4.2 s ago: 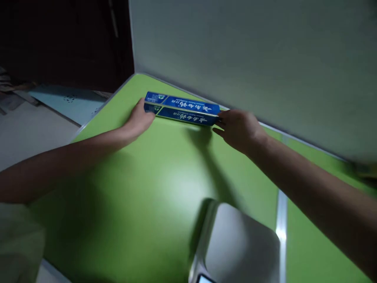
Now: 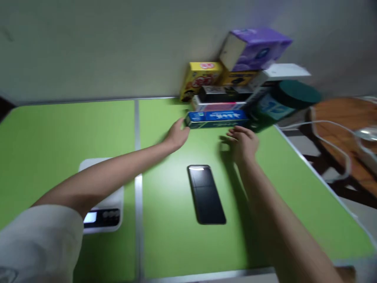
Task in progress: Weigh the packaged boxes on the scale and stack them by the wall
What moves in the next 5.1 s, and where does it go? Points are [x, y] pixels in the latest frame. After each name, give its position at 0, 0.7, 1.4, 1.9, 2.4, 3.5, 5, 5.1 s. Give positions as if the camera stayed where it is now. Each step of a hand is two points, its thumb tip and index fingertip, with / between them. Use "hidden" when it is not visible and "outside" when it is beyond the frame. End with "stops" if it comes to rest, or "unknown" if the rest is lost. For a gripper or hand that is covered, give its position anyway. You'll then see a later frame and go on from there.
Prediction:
blue toothpaste box: [217, 119] [214, 120] [214, 120] [214, 120] [214, 120] [179, 133] [110, 172] [97, 159]
left hand: [186, 127]/[184, 118] [71, 165]/[90, 152] [75, 167]/[89, 153] [75, 164]/[91, 153] [126, 137]/[138, 129] [147, 142]/[144, 122] [56, 191]/[67, 167] [44, 175]/[54, 153]
right hand: [231, 133]/[233, 128] [122, 161]/[126, 151] [109, 169]/[119, 154] [112, 166]/[121, 151] [237, 134]/[231, 130] [216, 133]/[219, 141] [127, 166]/[141, 172] [109, 153]/[127, 158]

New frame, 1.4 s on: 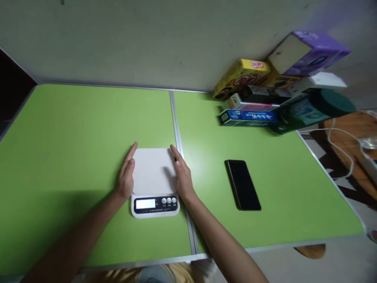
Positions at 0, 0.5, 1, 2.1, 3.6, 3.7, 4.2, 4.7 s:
blue toothpaste box: [249, 118] [249, 118] [249, 118] [223, 128] [168, 162] [158, 149] [95, 93] [93, 88]
left hand: [132, 156]/[137, 142] [131, 153]/[135, 142] [201, 130]/[199, 122] [204, 135]/[199, 115] [115, 179]/[118, 156] [102, 163]/[104, 140] [49, 97]/[51, 82] [56, 92]/[47, 81]
right hand: [174, 160]/[169, 145] [181, 157]/[173, 143] [286, 134]/[273, 129] [272, 132]/[268, 139] [192, 159]/[198, 164] [177, 145]/[185, 150] [102, 87]/[106, 88] [96, 90]/[101, 86]

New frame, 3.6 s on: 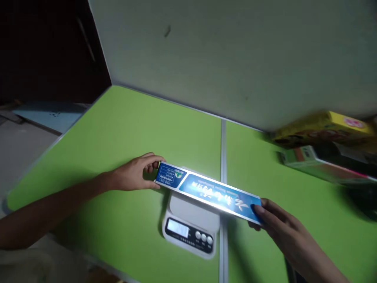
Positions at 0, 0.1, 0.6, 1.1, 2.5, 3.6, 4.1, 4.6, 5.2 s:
blue toothpaste box: [209, 192] [199, 171] [144, 95] [142, 90] [137, 88] hidden [139, 88] stops
silver and black R&O box: [348, 155] [348, 155] hidden hidden hidden [374, 154] [376, 170] [212, 192] [202, 194]
left hand: [158, 188]/[164, 165] [151, 167]/[157, 146] [119, 94]/[124, 83] [121, 91]/[119, 81] [120, 94]/[112, 78] [349, 162]/[347, 131] [356, 170]/[353, 149] [196, 194]/[193, 171] [158, 185]/[164, 146]
right hand: [251, 203]/[251, 211] [239, 181]/[239, 189] [162, 97]/[165, 99] [155, 97]/[159, 95] [154, 100]/[156, 98] outside outside [246, 225]/[244, 198] [266, 220]/[261, 188]

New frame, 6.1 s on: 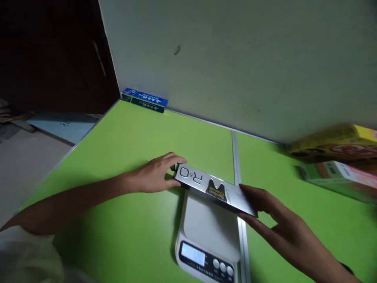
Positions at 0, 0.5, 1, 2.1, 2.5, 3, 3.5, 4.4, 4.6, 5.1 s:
silver and black R&O box: [216, 189] [147, 96] [175, 104] [186, 108] stops
pink and white toothpaste box: [345, 180] [345, 180] [345, 180] [345, 180] [345, 180] [363, 172] outside [222, 217] stops
left hand: [180, 184]/[186, 164] [132, 94]/[131, 83] [155, 107]/[160, 93] [188, 134]/[190, 120] [276, 181]/[272, 162] [358, 179]/[354, 151] [358, 198]/[363, 173] [183, 216]/[185, 168] [174, 206]/[176, 162] [183, 215]/[193, 185]
right hand: [240, 212]/[237, 189] [157, 105]/[159, 97] [187, 114]/[190, 106] [208, 147]/[206, 135] [360, 210]/[348, 195] [375, 194]/outside outside [282, 269]/[280, 214] [298, 268]/[296, 219] [262, 252]/[258, 216]

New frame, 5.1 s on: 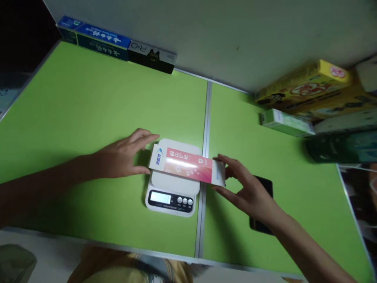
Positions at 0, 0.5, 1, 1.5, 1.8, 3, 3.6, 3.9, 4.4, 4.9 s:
pink and white toothpaste box: [187, 166] [131, 70] [89, 28] [84, 23] stops
light green and white toothpaste box: [287, 123] [287, 123] [287, 123] [287, 123] [287, 123] [293, 117] [224, 154] [184, 163] stops
left hand: [150, 171]/[160, 141] [93, 74]/[93, 49] [71, 40]/[61, 20] unknown
right hand: [216, 185]/[216, 158] [153, 86]/[157, 67] [106, 42]/[108, 30] [105, 40]/[107, 29] [128, 62]/[123, 50] [307, 135]/[325, 125] [264, 182]/[269, 164] [210, 185]/[212, 163] [226, 189]/[226, 160] [210, 186]/[212, 161]

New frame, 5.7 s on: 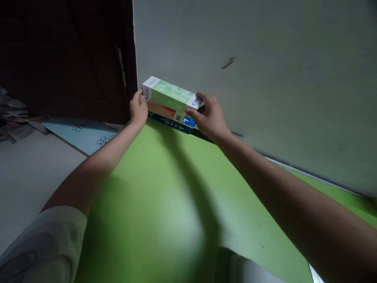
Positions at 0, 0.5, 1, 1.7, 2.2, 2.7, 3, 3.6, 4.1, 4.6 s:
silver and black R&O box: [212, 137] [212, 137] [212, 137] [233, 139] [163, 77] [161, 87] [161, 85] [329, 95] hidden hidden
left hand: [142, 97]/[146, 88] [146, 96]/[144, 94] [147, 97]/[139, 91] [180, 126]/[184, 111] [179, 111]/[160, 98] [178, 113]/[158, 97] [176, 112]/[157, 97] outside unknown
right hand: [184, 109]/[190, 94] [181, 114]/[185, 97] [185, 114]/[193, 95] [238, 146]/[252, 150] [175, 93]/[176, 84] [172, 91]/[177, 92] [174, 93]/[176, 85] outside unknown

